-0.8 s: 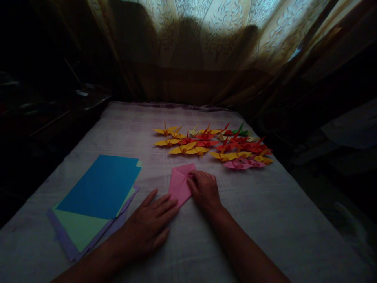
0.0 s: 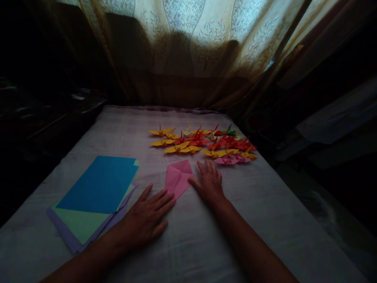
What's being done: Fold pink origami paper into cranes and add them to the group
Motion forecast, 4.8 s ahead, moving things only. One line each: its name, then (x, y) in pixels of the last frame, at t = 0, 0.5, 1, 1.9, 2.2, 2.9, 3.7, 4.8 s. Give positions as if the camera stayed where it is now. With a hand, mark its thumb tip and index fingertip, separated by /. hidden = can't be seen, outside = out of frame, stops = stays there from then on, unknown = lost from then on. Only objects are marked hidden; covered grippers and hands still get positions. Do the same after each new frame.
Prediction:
pink origami paper being folded: (177, 178) (176, 179) (174, 182) (172, 186) (154, 194) (169, 196) (164, 191) (166, 184)
left hand: (165, 221)/(178, 201) (163, 224)/(176, 205) (148, 235)/(162, 219) (170, 178)/(173, 170) (156, 187)/(160, 182) (152, 194)/(158, 189) (158, 219)/(165, 214) (178, 220)/(183, 203)
right hand: (190, 177)/(197, 162) (178, 197)/(171, 183) (178, 196)/(171, 184) (194, 189)/(187, 186) (194, 194)/(188, 191) (187, 197)/(184, 195) (187, 200)/(184, 199) (190, 195)/(191, 198)

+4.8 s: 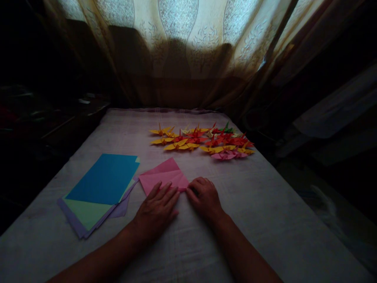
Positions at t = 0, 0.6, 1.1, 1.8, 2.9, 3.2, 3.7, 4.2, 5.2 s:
pink origami paper being folded: (165, 178) (166, 179) (165, 178) (166, 178) (166, 179) (165, 181) (170, 175) (179, 176) (178, 177)
left hand: (177, 210)/(182, 195) (177, 219)/(180, 191) (177, 217)/(179, 191) (178, 216)/(179, 190) (161, 226)/(164, 194) (150, 229)/(153, 197) (168, 202)/(166, 189) (168, 184)/(168, 180) (161, 196)/(162, 197)
right hand: (188, 188)/(189, 191) (189, 187)/(191, 192) (192, 186)/(191, 188) (189, 187)/(193, 172) (188, 188)/(189, 175) (188, 188)/(189, 181) (191, 191)/(186, 190) (197, 175)/(189, 174) (190, 181)/(190, 186)

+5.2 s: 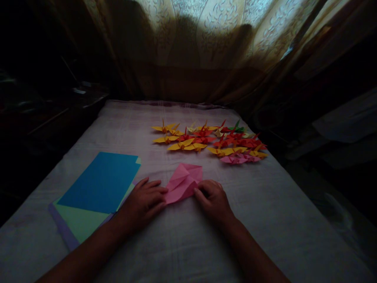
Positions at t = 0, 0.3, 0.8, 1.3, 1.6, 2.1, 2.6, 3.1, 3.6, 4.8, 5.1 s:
left hand: (163, 204)/(165, 204) (163, 200)/(166, 197) (163, 200)/(172, 196) (171, 213)/(178, 195) (172, 215)/(178, 195) (170, 221)/(177, 195) (159, 228)/(168, 201) (151, 230)/(158, 210) (168, 231)/(175, 198) (167, 223)/(176, 199) (169, 214)/(176, 196)
right hand: (196, 188)/(196, 193) (195, 183)/(196, 188) (195, 183)/(197, 188) (195, 184)/(196, 184) (194, 185)/(189, 175) (189, 187)/(186, 178) (187, 189)/(187, 178) (186, 189)/(188, 178) (181, 191)/(186, 178) (195, 186)/(197, 172) (187, 188)/(187, 172)

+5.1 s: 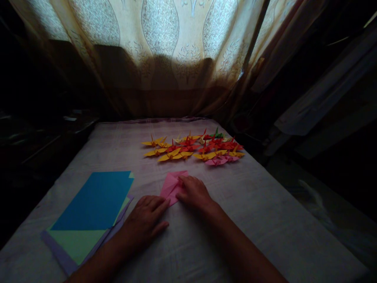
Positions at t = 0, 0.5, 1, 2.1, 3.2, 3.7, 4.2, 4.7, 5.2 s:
pink origami paper being folded: (173, 186) (175, 192) (177, 193) (178, 184) (176, 186) (176, 185) (176, 185) (176, 186) (175, 188)
left hand: (165, 221)/(169, 202) (168, 187)/(172, 187) (165, 227)/(178, 209) (168, 202)/(178, 197) (185, 220)/(189, 201) (184, 220)/(188, 200) (185, 220)/(189, 201) (181, 222)/(182, 204) (168, 225)/(169, 207)
right hand: (179, 194)/(178, 179) (194, 189)/(190, 191) (200, 199)/(195, 194) (197, 193)/(199, 196) (205, 188)/(202, 190) (191, 194)/(197, 180) (198, 193)/(198, 181) (202, 191)/(201, 184) (203, 191)/(200, 185)

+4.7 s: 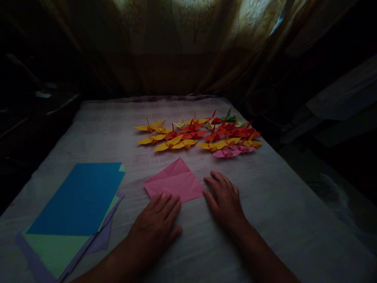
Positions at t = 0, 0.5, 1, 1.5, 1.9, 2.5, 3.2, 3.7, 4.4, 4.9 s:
left hand: (179, 226)/(182, 205) (164, 229)/(165, 206) (168, 222)/(168, 218) (161, 205)/(169, 197) (155, 196)/(166, 191) (164, 205)/(169, 190) (160, 223)/(167, 195) (158, 220)/(172, 200) (166, 214)/(173, 202) (166, 214)/(175, 201)
right hand: (207, 189)/(205, 180) (207, 189)/(203, 181) (208, 189)/(204, 187) (203, 195)/(200, 195) (190, 216)/(183, 214) (191, 189)/(187, 190) (182, 179)/(181, 178) (179, 176)/(177, 171) stops

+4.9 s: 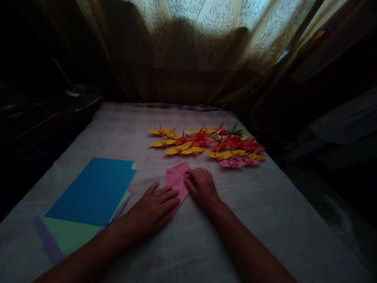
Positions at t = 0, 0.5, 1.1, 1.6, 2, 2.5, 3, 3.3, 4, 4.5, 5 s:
pink origami paper being folded: (177, 183) (176, 183) (176, 186) (178, 187) (179, 184) (177, 190) (179, 201) (181, 200) (184, 199) (183, 205) (183, 196)
left hand: (172, 214)/(181, 203) (172, 214)/(181, 202) (167, 223)/(177, 195) (166, 223)/(177, 194) (166, 224)/(178, 206) (168, 179)/(178, 169) (155, 203)/(161, 202) (159, 208)/(164, 206) (162, 208)/(163, 203) (165, 217)/(166, 216) (165, 203)/(167, 203)
right hand: (187, 179)/(185, 175) (182, 183)/(179, 184) (174, 204)/(178, 185) (187, 187)/(188, 175) (197, 178)/(191, 174) (191, 190)/(187, 172) (203, 190)/(196, 189) (207, 200)/(198, 196) (205, 218)/(201, 219) (200, 221)/(190, 204) (202, 207)/(198, 206)

